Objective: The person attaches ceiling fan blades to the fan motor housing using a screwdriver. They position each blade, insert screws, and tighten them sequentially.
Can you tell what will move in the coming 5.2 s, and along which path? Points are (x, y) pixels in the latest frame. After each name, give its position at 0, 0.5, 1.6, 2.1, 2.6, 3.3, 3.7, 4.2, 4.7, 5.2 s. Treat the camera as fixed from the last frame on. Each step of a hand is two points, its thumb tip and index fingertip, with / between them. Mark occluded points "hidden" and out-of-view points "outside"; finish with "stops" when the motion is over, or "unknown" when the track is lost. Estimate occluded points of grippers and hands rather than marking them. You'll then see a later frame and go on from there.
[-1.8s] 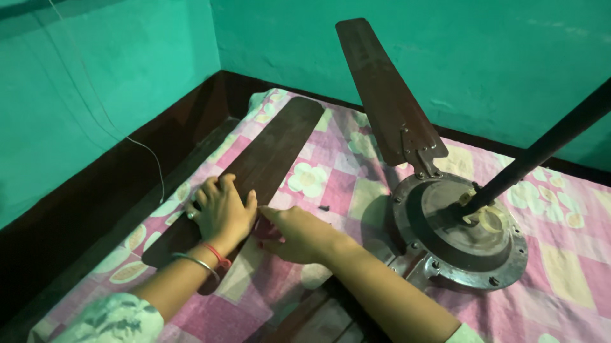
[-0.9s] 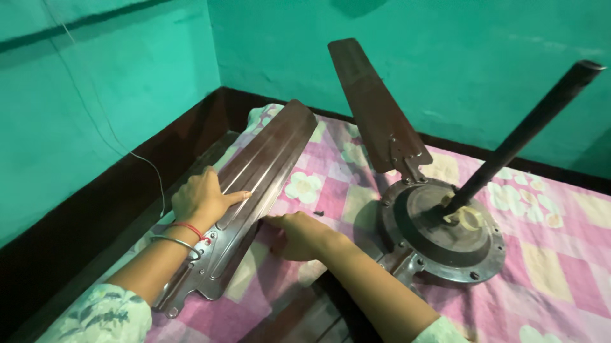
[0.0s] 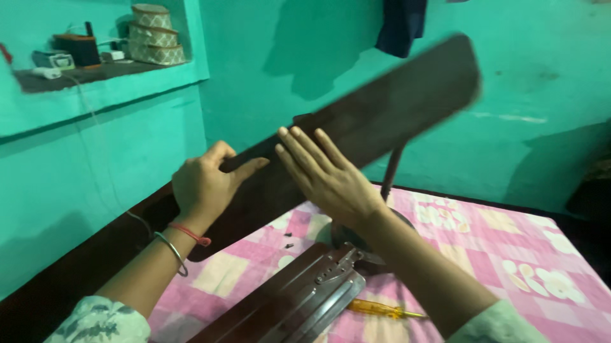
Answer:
brown metal fan blade: (334, 148) (457, 192) (548, 316) (543, 311) (546, 302) (538, 297) stops
small dark screw: (289, 246) (289, 246) (289, 246) (289, 246) (289, 246) (289, 246) (288, 240) (286, 233) (282, 233) (332, 220)
left hand: (266, 162)/(229, 164) (421, 190)/(389, 172) (434, 265)/(459, 254) (445, 269)/(468, 255) (460, 262)/(475, 248) (379, 213)/(384, 214) (300, 246)/(302, 227) (286, 226)/(285, 225) (279, 224)/(284, 219) (277, 222)/(280, 220)
right hand: (303, 175)/(279, 140) (437, 231)/(428, 166) (540, 324)/(510, 253) (537, 316)/(512, 249) (538, 299)/(522, 253) (412, 255)/(411, 219) (334, 224)/(330, 215) (312, 223)/(305, 219) (288, 232)/(282, 228) (333, 216)/(330, 208)

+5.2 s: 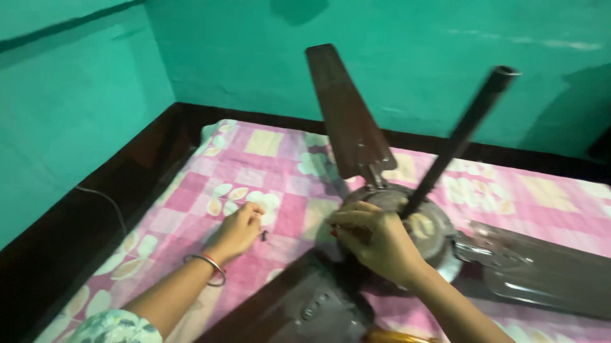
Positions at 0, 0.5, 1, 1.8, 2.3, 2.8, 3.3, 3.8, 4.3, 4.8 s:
yellow-handled screwdriver: (406, 338) (406, 338) (406, 338) (423, 333) (433, 331) (438, 338) (427, 275) (511, 182) (501, 170) (504, 170)
small dark screw: (333, 229) (492, 248) (466, 238) (460, 236) (458, 233) (457, 236) (449, 237) (452, 237) stops
left hand: (256, 217)/(260, 212) (372, 249)/(376, 241) outside/(418, 341) outside/(420, 336) outside/(427, 339) outside/(432, 342) (467, 311)/(463, 270) (586, 196)/outside (566, 170)/(579, 113) (566, 171)/(586, 117)
right hand: (337, 234)/(332, 221) (498, 251)/(496, 233) (473, 237)/(471, 228) (472, 240)/(461, 235) (471, 236)/(463, 229) (470, 241)/(459, 231) (462, 245)/(457, 231) (461, 243)/(455, 233) stops

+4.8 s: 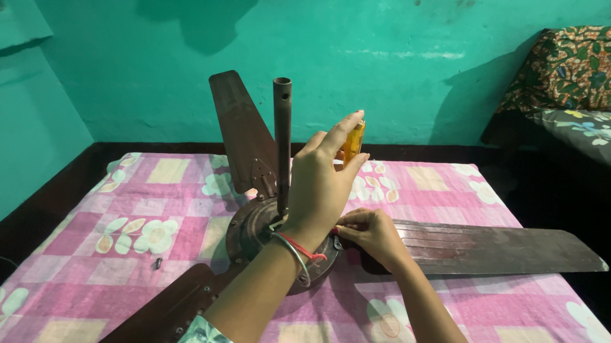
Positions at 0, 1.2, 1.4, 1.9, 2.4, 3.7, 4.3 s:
yellow-handled screwdriver: (349, 162) (363, 158) (362, 157) (359, 160) (352, 156) (356, 159) (355, 152)
left hand: (368, 156)/(361, 111) (372, 154)/(372, 105) (368, 153)/(373, 103) (371, 154)/(368, 108) (364, 147)/(360, 101) (368, 155)/(364, 107) (361, 152)/(357, 102)

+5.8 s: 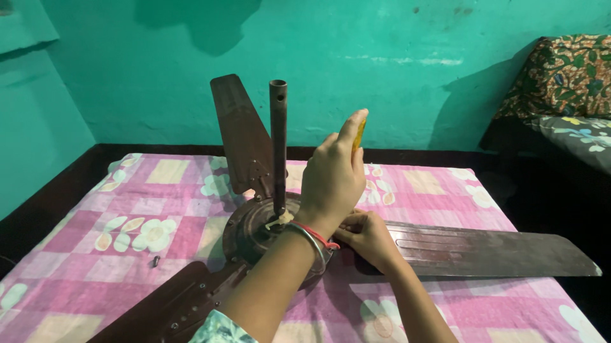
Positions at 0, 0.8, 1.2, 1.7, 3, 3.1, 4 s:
brown metal fan blade: (468, 252) (468, 252) (468, 252) (468, 252) (470, 253) (477, 248) (490, 243)
right hand: (332, 229)/(331, 229) (335, 233)/(329, 226) (335, 233)/(329, 227) (336, 235)/(329, 227) (453, 249)/(460, 249) (462, 250)/(469, 251) (427, 255)/(428, 246)

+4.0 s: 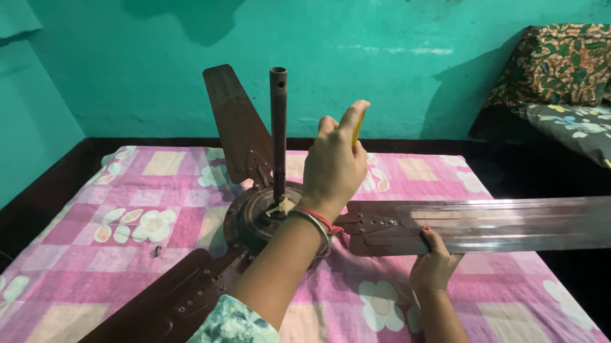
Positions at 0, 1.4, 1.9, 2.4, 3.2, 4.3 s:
yellow-handled screwdriver: (353, 145) (351, 139) (342, 138) (343, 144) (352, 137) (357, 140)
left hand: (356, 143)/(363, 100) (352, 138)/(353, 92) (351, 132)/(344, 92) (359, 136)/(351, 98) (356, 133)/(354, 92) (363, 137)/(363, 97)
right hand: (423, 240)/(424, 231) (430, 236)/(440, 235) (431, 236)/(444, 234) (430, 237)/(444, 237) (430, 236)/(442, 233) (422, 240)/(425, 232)

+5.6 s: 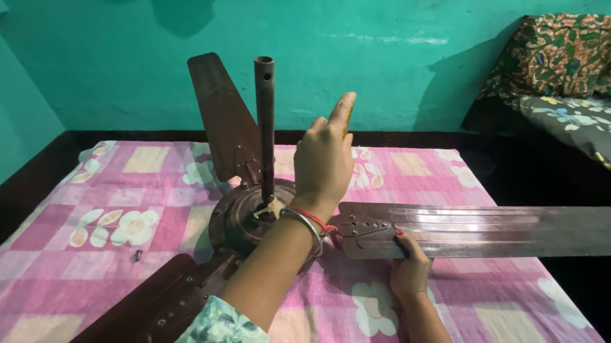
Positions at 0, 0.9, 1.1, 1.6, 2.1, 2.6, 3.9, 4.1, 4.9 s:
brown metal fan blade: (477, 231) (472, 232) (470, 230) (469, 230) (469, 234) (464, 233) (354, 239) stops
yellow-handled screwdriver: (345, 135) (372, 168) (367, 286) (313, 323) stops
small dark screw: (137, 255) (137, 255) (137, 255) (137, 255) (137, 255) (137, 255) (137, 255) (142, 251) (209, 221)
left hand: (351, 137)/(350, 91) (381, 178)/(380, 114) (368, 300)/(365, 277) (317, 269)/(313, 227) (318, 262)/(315, 227) (316, 263)/(315, 230) (106, 272)/(96, 242) (105, 273)/(97, 241) (125, 263)/(117, 253)
right hand: (396, 250)/(398, 237) (397, 244)/(400, 231) (392, 250)/(405, 230) (397, 249)/(399, 237) (397, 252)/(400, 241) (402, 254)/(398, 239) (142, 241)/(135, 233) (128, 249)/(131, 241) (211, 228)/(202, 216)

